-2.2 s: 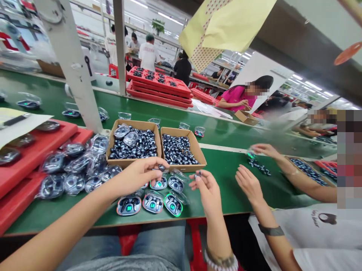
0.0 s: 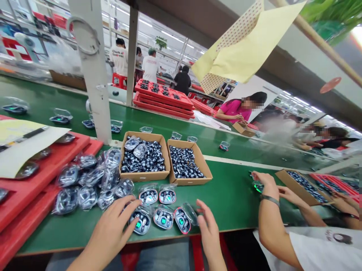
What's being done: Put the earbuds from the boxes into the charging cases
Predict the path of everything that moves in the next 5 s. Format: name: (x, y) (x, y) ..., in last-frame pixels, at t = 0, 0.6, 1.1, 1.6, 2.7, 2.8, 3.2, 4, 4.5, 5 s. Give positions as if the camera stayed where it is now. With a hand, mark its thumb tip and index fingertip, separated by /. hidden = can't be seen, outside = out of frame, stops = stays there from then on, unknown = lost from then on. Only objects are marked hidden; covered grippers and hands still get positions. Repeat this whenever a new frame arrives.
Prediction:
earbud charging case with clear lid: (140, 221) (149, 216) (201, 219) (214, 206) stops
earbud charging case with clear lid: (163, 219) (188, 228) (227, 186) stops
earbud charging case with clear lid: (182, 221) (185, 213) (235, 182) (230, 183) stops
earbud charging case with clear lid: (167, 196) (168, 196) (212, 202) (224, 205) stops
earbud charging case with clear lid: (148, 196) (154, 194) (200, 200) (210, 191) stops
earbud charging case with clear lid: hidden hidden hidden hidden (144, 211) (148, 202) (161, 198) (158, 186) (154, 188) (156, 195)
left hand: (135, 215)/(141, 201) (148, 195)/(154, 194) (196, 201)/(202, 196) (206, 205)/(213, 197) (122, 212)/(131, 201) (137, 214)/(143, 194) (156, 209)/(168, 189) (156, 198)/(158, 176) (152, 199)/(155, 179) (153, 204)/(154, 186)
right hand: (197, 213)/(196, 202) (194, 213)/(187, 208) (232, 180)/(232, 179) (257, 200)/(258, 194) (144, 219)/(140, 199) (149, 206)/(147, 192) (167, 207)/(155, 194) (163, 190)/(163, 178) (160, 196)/(152, 177) (165, 198)/(161, 181)

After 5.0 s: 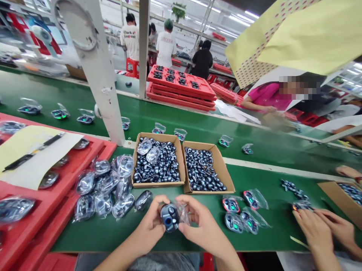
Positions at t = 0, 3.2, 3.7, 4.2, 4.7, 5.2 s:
earbud charging case with clear lid: (170, 218) hidden hidden hidden (198, 213) (198, 213)
earbud charging case with clear lid: hidden hidden hidden (160, 205) (176, 205) (176, 205)
earbud charging case with clear lid: hidden hidden hidden hidden (131, 209) (144, 219)

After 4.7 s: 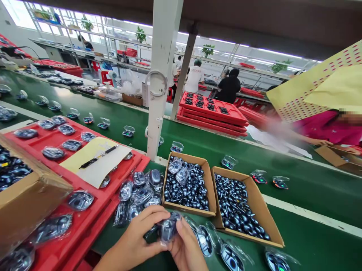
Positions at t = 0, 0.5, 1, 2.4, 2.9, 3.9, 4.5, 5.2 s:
earbud charging case with clear lid: (169, 228) (177, 243) outside outside outside outside outside outside
dark blue earbud: hidden hidden hidden hidden hidden hidden (202, 212) (216, 270)
left hand: (165, 243)/(169, 217) (181, 263)/(183, 228) outside/(210, 269) (194, 204)/(200, 203) (187, 232)/(188, 227) (192, 196)/(198, 196) (206, 221)/(208, 215) (212, 270)/(220, 265)
right hand: (176, 220)/(166, 216) (183, 265)/(178, 230) outside (248, 250)/(239, 258) (197, 246)/(198, 254) (234, 206)/(230, 202) outside outside

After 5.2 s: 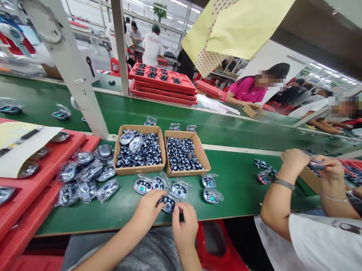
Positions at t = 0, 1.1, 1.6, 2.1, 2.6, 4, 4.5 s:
earbud charging case with clear lid: (179, 190) (179, 190) (179, 190) (179, 190) (187, 191) (183, 188) (183, 188)
dark blue earbud: hidden hidden (156, 153) (173, 179) hidden hidden hidden
dark blue earbud: hidden hidden (197, 176) (192, 190) (195, 186) hidden hidden
left hand: (162, 201)/(168, 196) (152, 156)/(158, 156) (158, 157)/(161, 154) (176, 183)/(175, 184) (184, 186)/(190, 181) (159, 175)/(164, 170) (166, 176)/(165, 176)
right hand: (178, 207)/(175, 207) (179, 158)/(179, 159) (193, 175)/(193, 170) (190, 191)/(191, 183) (197, 185)/(194, 184) (208, 131)/(207, 129) (193, 142)/(193, 139)

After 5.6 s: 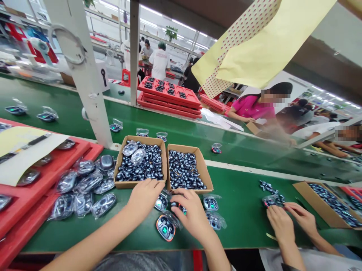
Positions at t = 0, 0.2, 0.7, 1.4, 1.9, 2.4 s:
earbud charging case with clear lid: (179, 209) (172, 204) (160, 201) (212, 203) (229, 200) hidden
earbud charging case with clear lid: (161, 202) (157, 202) (173, 205) (205, 212) hidden hidden
earbud charging case with clear lid: (142, 208) (144, 212) (140, 210) (182, 226) (217, 179) (215, 170)
earbud charging case with clear lid: (166, 227) (166, 227) (166, 227) (213, 220) (224, 214) hidden
left hand: (159, 192)/(163, 188) (159, 188)/(164, 184) (142, 196)/(145, 196) (192, 203)/(196, 203) (224, 173)/(221, 168) (165, 155)/(165, 151)
right hand: (174, 206)/(171, 202) (166, 207)/(163, 201) (168, 191)/(167, 190) (224, 207)/(216, 200) (233, 206)/(230, 204) (207, 203)/(205, 196)

